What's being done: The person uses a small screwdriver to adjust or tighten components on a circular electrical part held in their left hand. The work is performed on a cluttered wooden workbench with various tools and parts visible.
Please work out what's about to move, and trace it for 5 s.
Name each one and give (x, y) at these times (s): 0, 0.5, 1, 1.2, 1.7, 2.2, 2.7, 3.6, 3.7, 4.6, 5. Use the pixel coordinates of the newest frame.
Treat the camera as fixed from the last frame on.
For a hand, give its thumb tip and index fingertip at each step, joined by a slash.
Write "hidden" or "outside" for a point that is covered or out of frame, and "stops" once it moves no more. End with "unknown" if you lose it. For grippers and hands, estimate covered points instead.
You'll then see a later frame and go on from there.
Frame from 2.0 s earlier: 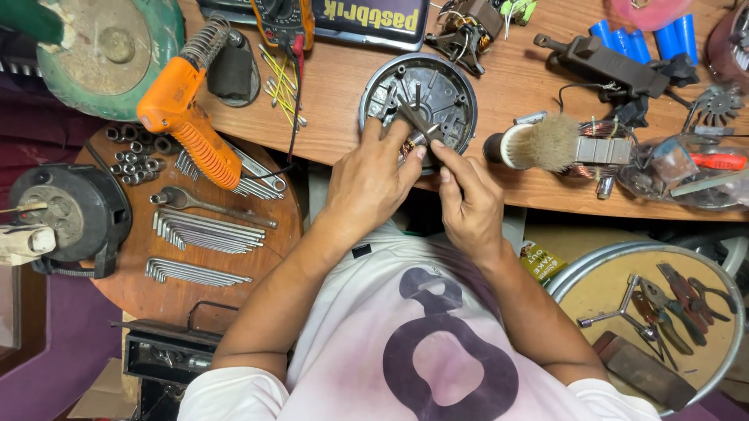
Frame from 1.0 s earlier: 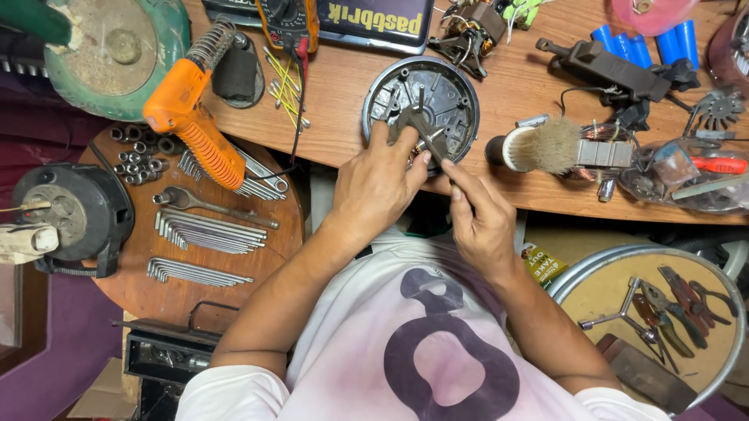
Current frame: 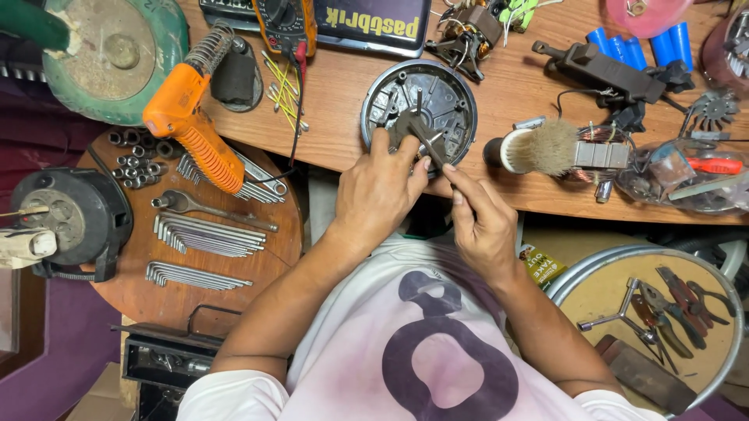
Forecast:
right hand: (455, 191)/(440, 166) (448, 179)/(433, 152) (459, 201)/(447, 176) (449, 183)/(436, 157) (458, 202)/(444, 176) (446, 178)/(432, 153) (461, 197)/(445, 173) (451, 184)/(437, 160) (451, 186)/(438, 161) (459, 198)/(445, 174) (453, 187)/(439, 164)

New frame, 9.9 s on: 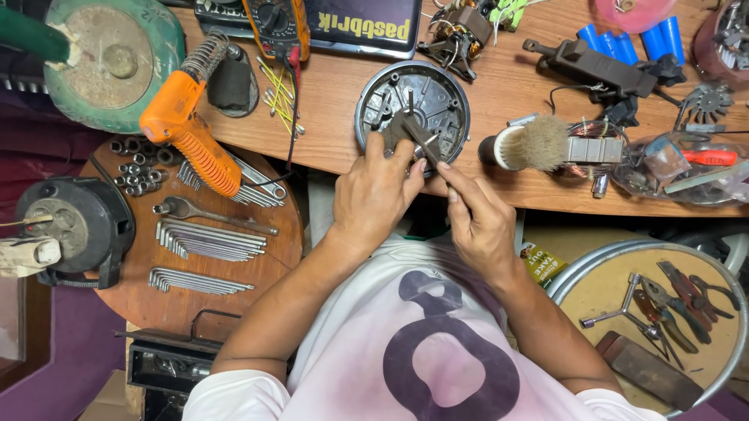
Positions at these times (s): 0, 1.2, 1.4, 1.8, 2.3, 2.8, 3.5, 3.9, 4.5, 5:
flat metal hand file: (431, 153) (447, 160) (444, 159) (431, 149) (433, 157) (425, 146) (431, 147) (428, 139) (437, 159) (426, 143)
right hand: (448, 188)/(433, 164) (469, 195)/(456, 169) (466, 195)/(452, 168) (451, 184)/(436, 159) (452, 193)/(438, 167) (444, 184)/(427, 159) (450, 185)/(434, 157) (446, 177)/(432, 151) (458, 196)/(443, 171) (444, 180)/(429, 154)

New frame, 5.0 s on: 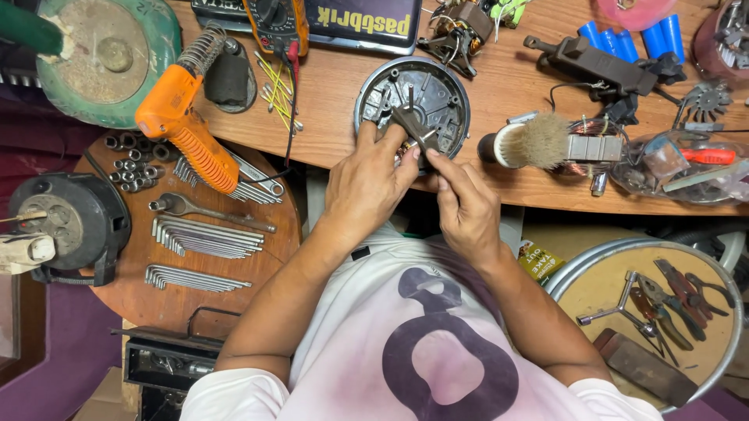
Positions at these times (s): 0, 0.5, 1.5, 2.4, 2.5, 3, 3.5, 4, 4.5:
flat metal hand file: (421, 139) (431, 154) (430, 149) (422, 140) (424, 141) (430, 158) (419, 138) (428, 155) (428, 145)
right hand: (439, 176)/(424, 150) (449, 191)/(433, 165) (447, 187)/(431, 161) (440, 175)/(424, 149) (441, 177)/(427, 152) (450, 194)/(436, 169) (440, 175)/(423, 150) (445, 190)/(430, 165) (446, 180)/(431, 155)

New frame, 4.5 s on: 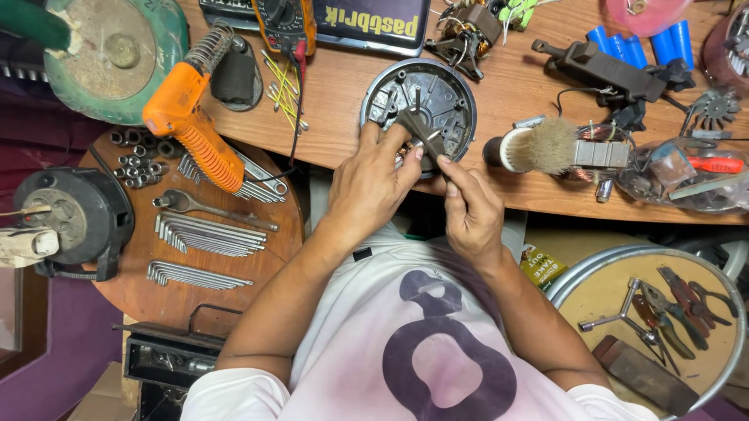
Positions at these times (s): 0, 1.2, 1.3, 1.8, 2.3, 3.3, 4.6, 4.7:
flat metal hand file: (432, 146) (435, 152) (440, 160) (425, 139) (432, 155) (427, 146) (428, 139) (433, 149)
right hand: (450, 181)/(435, 156) (453, 190)/(440, 166) (459, 196)/(446, 170) (443, 175)/(428, 149) (450, 189)/(434, 163) (443, 182)/(430, 155) (445, 175)/(431, 149) (452, 186)/(438, 160)

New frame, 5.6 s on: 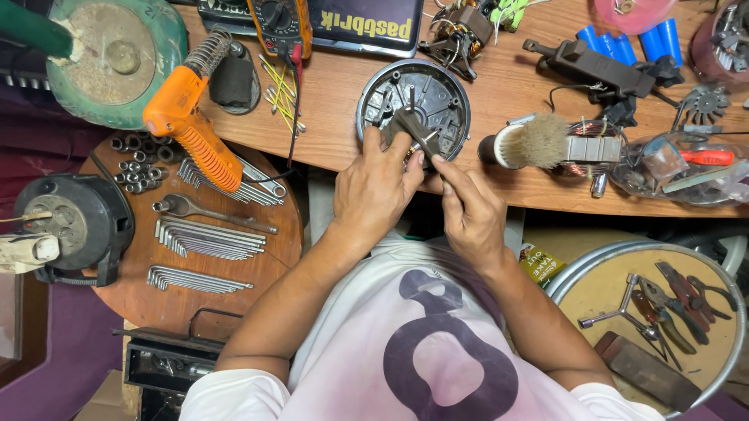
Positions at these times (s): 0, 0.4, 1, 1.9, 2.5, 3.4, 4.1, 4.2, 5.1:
flat metal hand file: (427, 145) (426, 143) (430, 152) (426, 148) (434, 161) (440, 145) (437, 139) (441, 146) (435, 135)
left hand: (419, 158)/(403, 153) (418, 158)/(403, 152) (418, 158)/(403, 152) (418, 158)/(402, 153) (420, 160)/(406, 152) (415, 181)/(415, 130) (414, 177)/(423, 143) (414, 177)/(425, 144) (414, 178)/(427, 152)
right hand: (443, 181)/(428, 156) (442, 178)/(428, 152) (449, 188)/(435, 163) (445, 182)/(430, 158) (455, 196)/(440, 173) (463, 182)/(447, 154) (457, 180)/(444, 151) (460, 186)/(447, 158) (455, 172)/(440, 147)

